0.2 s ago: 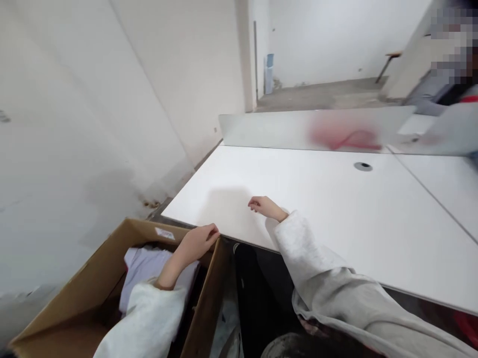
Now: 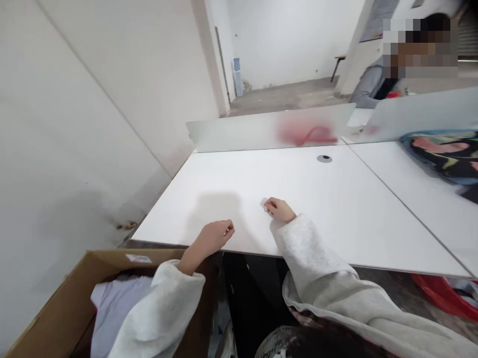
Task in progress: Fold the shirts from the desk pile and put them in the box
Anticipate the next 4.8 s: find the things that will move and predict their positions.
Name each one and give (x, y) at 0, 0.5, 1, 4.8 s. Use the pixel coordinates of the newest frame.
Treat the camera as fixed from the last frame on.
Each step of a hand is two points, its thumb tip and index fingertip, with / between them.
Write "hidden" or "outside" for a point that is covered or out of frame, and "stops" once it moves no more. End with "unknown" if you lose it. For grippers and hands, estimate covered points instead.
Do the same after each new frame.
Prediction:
black floral shirt: (448, 157) (448, 157) (448, 157) (274, 199)
left hand: (233, 230)/(233, 235) (346, 217)/(348, 221) (391, 225)/(397, 229) (274, 235)/(274, 225)
right hand: (267, 205)/(265, 209) (393, 212)/(386, 208) outside (326, 220)/(315, 216)

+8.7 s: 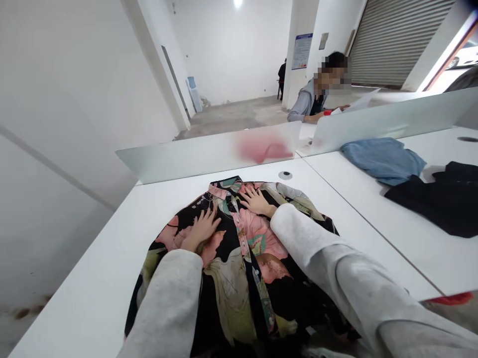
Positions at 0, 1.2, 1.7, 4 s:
black floral shirt: (239, 261) (230, 223) (227, 227) (232, 258)

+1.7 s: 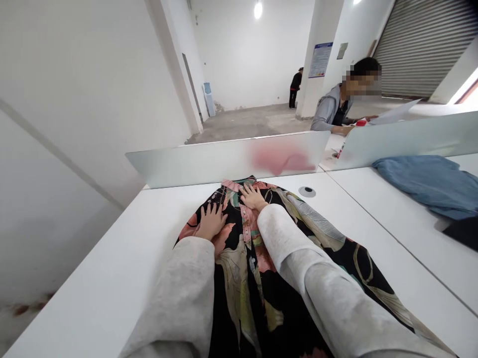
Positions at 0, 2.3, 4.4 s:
black floral shirt: (243, 259) (253, 318) (253, 305)
left hand: (225, 216)/(224, 206) outside outside
right hand: (241, 196)/(239, 187) (242, 253)/(237, 239) outside

